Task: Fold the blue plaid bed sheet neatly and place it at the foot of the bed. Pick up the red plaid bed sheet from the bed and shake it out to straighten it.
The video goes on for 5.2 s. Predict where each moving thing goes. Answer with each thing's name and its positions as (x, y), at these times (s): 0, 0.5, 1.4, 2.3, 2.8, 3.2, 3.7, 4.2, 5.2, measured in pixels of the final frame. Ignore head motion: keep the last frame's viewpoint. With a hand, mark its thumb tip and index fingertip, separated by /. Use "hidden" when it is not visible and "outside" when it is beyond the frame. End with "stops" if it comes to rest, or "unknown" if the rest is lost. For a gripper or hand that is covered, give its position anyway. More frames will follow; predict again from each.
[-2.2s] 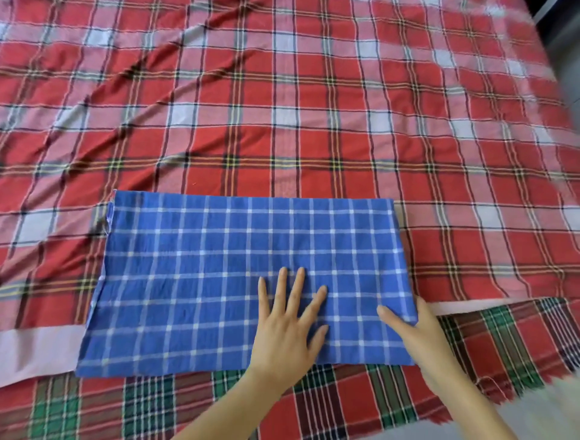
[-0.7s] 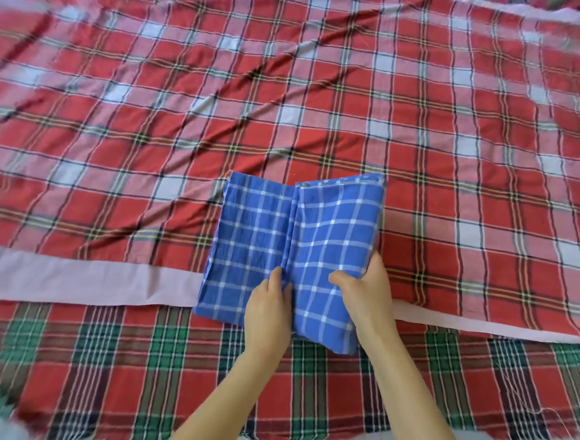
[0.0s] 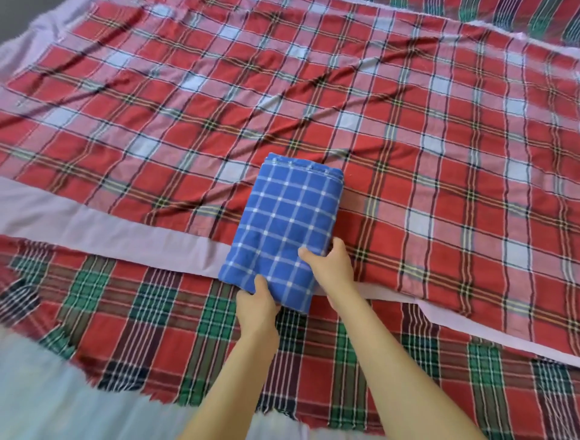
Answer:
blue plaid bed sheet: (284, 229) (286, 391) outside outside outside outside hidden hidden hidden
red and white plaid bed sheet: (344, 127) (344, 127) (344, 127) (344, 127) (344, 127) (139, 63) outside hidden hidden
left hand: (259, 275)/(257, 277) (205, 376)/(203, 398) outside outside outside outside outside unknown
right hand: (300, 247)/(320, 239) outside/(282, 427) outside outside (54, 202)/(82, 177) (98, 216)/(113, 189) (88, 180)/(150, 161) unknown

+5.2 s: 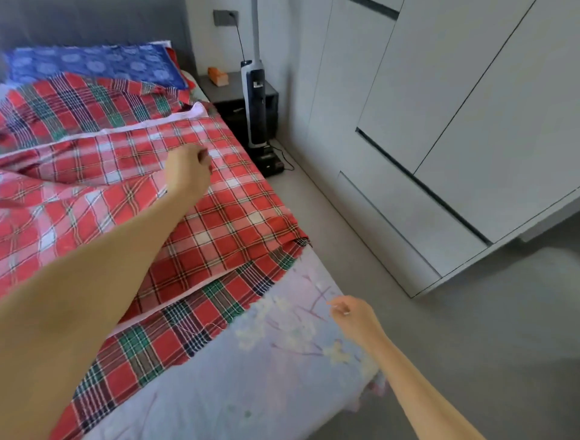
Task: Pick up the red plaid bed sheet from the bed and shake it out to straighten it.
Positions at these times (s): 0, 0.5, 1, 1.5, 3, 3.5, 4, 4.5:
red and white plaid bed sheet: (127, 195) (226, 190) (229, 196) (227, 193) (177, 198) hidden outside hidden
left hand: (201, 153)/(209, 165) (265, 212)/(260, 212) (230, 227)/(231, 227) (146, 233)/(153, 231) (130, 202)/(136, 201) unknown
right hand: (334, 311)/(328, 312) (332, 248)/(333, 246) (299, 230)/(296, 233) (274, 206)/(273, 207) (224, 176)/(234, 189) unknown

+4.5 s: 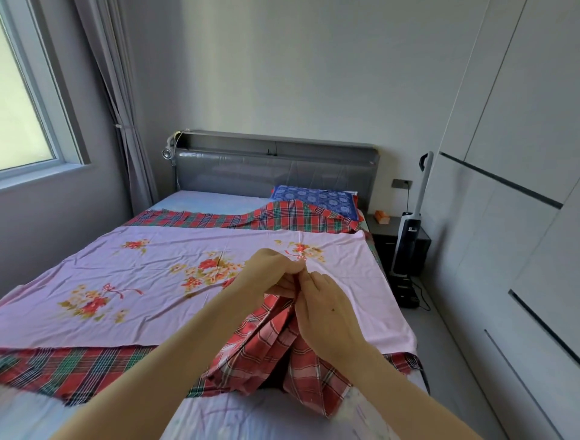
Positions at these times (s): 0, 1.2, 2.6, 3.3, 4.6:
red and white plaid bed sheet: (272, 349) (302, 249) (355, 313) (353, 290) (360, 263)
left hand: (303, 264)/(303, 276) (280, 179)/(291, 180) (355, 265)/(342, 275) (330, 273)/(330, 274) (288, 235)/(278, 239)
right hand: (298, 290)/(291, 269) (305, 70)/(305, 89) (400, 117)/(393, 119) (408, 125)/(401, 127) (481, 119)/(477, 117)

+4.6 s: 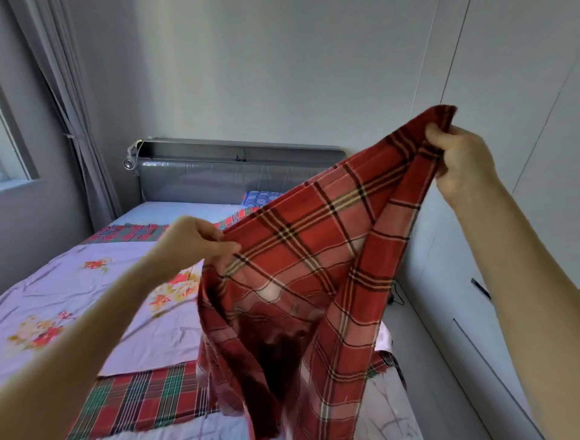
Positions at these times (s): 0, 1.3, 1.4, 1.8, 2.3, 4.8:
red and white plaid bed sheet: (317, 272) (293, 379) (296, 379) (300, 349) (293, 346) hidden
left hand: (243, 249)/(232, 253) (236, 328)/(239, 325) (228, 350)/(230, 347) (195, 374)/(191, 382) (108, 359)/(84, 352) unknown
right hand: (422, 124)/(418, 123) (245, 307)/(248, 308) (245, 303)/(247, 300) (260, 279)/(257, 274) (310, 305)/(308, 300) unknown

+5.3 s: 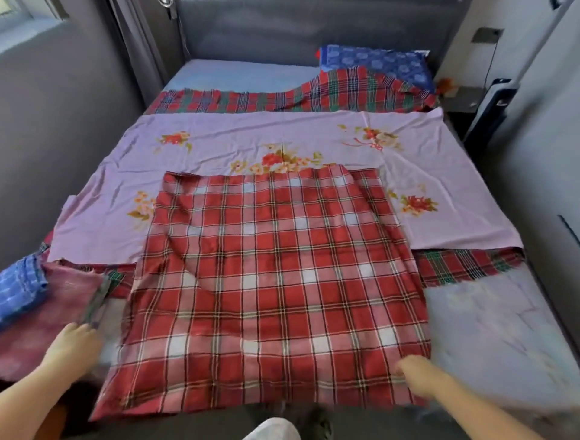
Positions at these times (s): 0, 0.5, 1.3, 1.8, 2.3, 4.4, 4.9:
red and white plaid bed sheet: (272, 290) (272, 290) (300, 294) (311, 298) (304, 308) (306, 249) (294, 226)
right hand: (405, 374)/(396, 372) (433, 389)/(436, 389) (413, 306)/(411, 305) (450, 376)/(458, 376) (451, 371)/(456, 381) (396, 216)/(396, 214) (401, 216)/(395, 214)

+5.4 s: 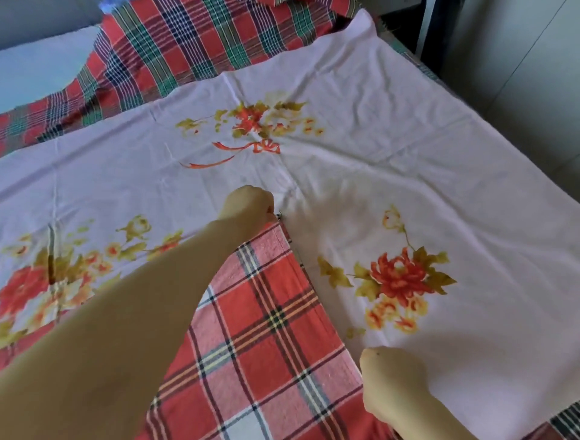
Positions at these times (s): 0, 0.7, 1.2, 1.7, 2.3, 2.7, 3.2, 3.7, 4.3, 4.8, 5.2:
red and white plaid bed sheet: (258, 354) (235, 389) (215, 427) outside outside hidden outside outside hidden hidden hidden
left hand: (271, 211)/(265, 210) (271, 227)/(263, 224) (257, 223)/(250, 208) outside outside unknown
right hand: (372, 370)/(370, 371) (360, 388)/(379, 371) outside/(407, 393) outside outside outside outside outside unknown

